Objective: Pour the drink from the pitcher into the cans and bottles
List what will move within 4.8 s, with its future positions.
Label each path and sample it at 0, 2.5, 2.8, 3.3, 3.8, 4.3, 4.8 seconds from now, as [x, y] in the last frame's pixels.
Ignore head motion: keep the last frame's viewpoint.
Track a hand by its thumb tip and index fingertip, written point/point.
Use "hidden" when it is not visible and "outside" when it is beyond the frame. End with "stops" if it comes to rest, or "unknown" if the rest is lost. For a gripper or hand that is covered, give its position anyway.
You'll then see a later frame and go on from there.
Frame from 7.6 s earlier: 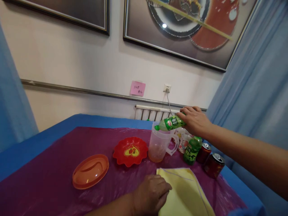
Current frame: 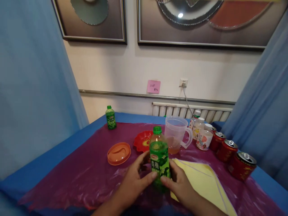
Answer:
green plastic bottle: [159, 159] [102, 122] stops
clear bottle with white and pink fruit label: [205, 138] [208, 133] [202, 144] [181, 166] [182, 163] [185, 160] [178, 162]
white bottle cap: [208, 127] [216, 124] [214, 131] [204, 139] [190, 149] [197, 145] [175, 133]
right hand: [161, 179]/[158, 161] [198, 136]/[207, 138] [191, 155]/[195, 148] [167, 190]/[162, 165] [168, 189]/[164, 161] [168, 187]/[164, 161] [168, 186]/[165, 159]

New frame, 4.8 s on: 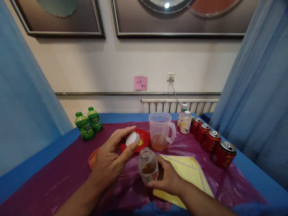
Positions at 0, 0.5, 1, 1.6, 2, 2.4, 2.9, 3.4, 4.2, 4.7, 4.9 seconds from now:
clear bottle with white and pink fruit label: [148, 168] [189, 131] [183, 116] [180, 112] [169, 111] [161, 118] [166, 113] [171, 101] [136, 161] stops
white bottle cap: [132, 140] [133, 171] [136, 173] [138, 174] [138, 175] [139, 175] [139, 174] [135, 175] [122, 157] [121, 156] [121, 155]
left hand: [137, 142]/[136, 130] [132, 173]/[131, 167] [131, 176]/[131, 168] [131, 179]/[132, 170] [132, 179]/[132, 170] [131, 180]/[133, 171] [131, 180]/[132, 171] [126, 181]/[128, 169] [117, 162]/[117, 149] [118, 160]/[121, 146] [118, 160]/[122, 147]
right hand: [146, 190]/[146, 161] [184, 141]/[188, 128] [180, 120]/[183, 111] [184, 115]/[180, 105] [167, 106]/[162, 106] [155, 116]/[153, 116] [163, 110]/[159, 109] [166, 111]/[171, 102] [135, 172]/[136, 152] stops

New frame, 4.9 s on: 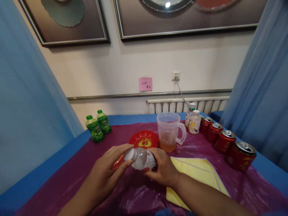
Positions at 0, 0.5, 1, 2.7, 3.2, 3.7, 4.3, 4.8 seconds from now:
clear bottle with white and pink fruit label: [143, 160] [143, 160] [143, 165] [86, 138] stops
white bottle cap: [130, 155] [131, 155] [134, 153] [79, 127] stops
clear bottle with white and yellow lemon label: [194, 122] [194, 122] [194, 122] [194, 119] [195, 121] [193, 153] [147, 175] [148, 170]
white bottle cap: [196, 112] [196, 112] [196, 112] [195, 111] [196, 112] [191, 132] [139, 156] [142, 156]
left hand: [131, 161]/[133, 147] [134, 166]/[132, 140] [132, 166]/[129, 138] unknown
right hand: [146, 172]/[146, 152] [145, 175]/[145, 153] [144, 186]/[143, 156] [187, 124]/[197, 122] [188, 123]/[197, 124] [188, 161]/[191, 149] [147, 195]/[145, 164] [146, 193]/[145, 161]

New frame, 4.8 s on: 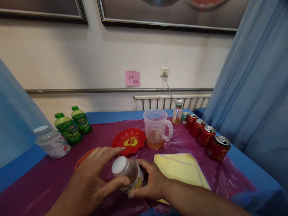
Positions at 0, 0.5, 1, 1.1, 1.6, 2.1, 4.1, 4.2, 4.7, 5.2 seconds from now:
clear bottle with white and yellow lemon label: [131, 176] [128, 180] [129, 178] [131, 176] [135, 170] [179, 142] [161, 110] [162, 105] [124, 156] [122, 170]
white bottle cap: [120, 166] [114, 170] [116, 170] [117, 166] [102, 159] [116, 183] hidden [116, 199] [85, 168] [105, 164]
left hand: [128, 177]/[125, 152] [125, 169]/[120, 157] [119, 176]/[122, 159] [122, 171]/[121, 157] [105, 160]/[105, 154] [119, 188]/[118, 178] unknown
right hand: [128, 203]/[129, 165] [125, 209]/[127, 168] [125, 208]/[127, 167] [125, 205]/[128, 165] [129, 198]/[134, 161] [174, 150]/[177, 133] [165, 110]/[160, 106] [165, 111]/[165, 102] [112, 177]/[118, 153] [117, 186]/[118, 164]

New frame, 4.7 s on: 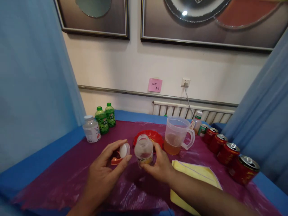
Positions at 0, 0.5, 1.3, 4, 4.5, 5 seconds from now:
clear bottle with white and yellow lemon label: [144, 151] [140, 164] [138, 165] [78, 140] stops
white bottle cap: [125, 150] [141, 150] [140, 153] [73, 125] stops
tea bottle with green neck band and white cap: [196, 123] [196, 123] [196, 123] [195, 119] [200, 120] [208, 146]
left hand: [129, 157]/[125, 144] [141, 156]/[140, 144] [141, 159]/[142, 145] unknown
right hand: [142, 164]/[147, 145] [143, 174]/[145, 156] [140, 180]/[144, 157] [191, 121]/[199, 120] [197, 121]/[209, 119] [201, 149]/[204, 141]

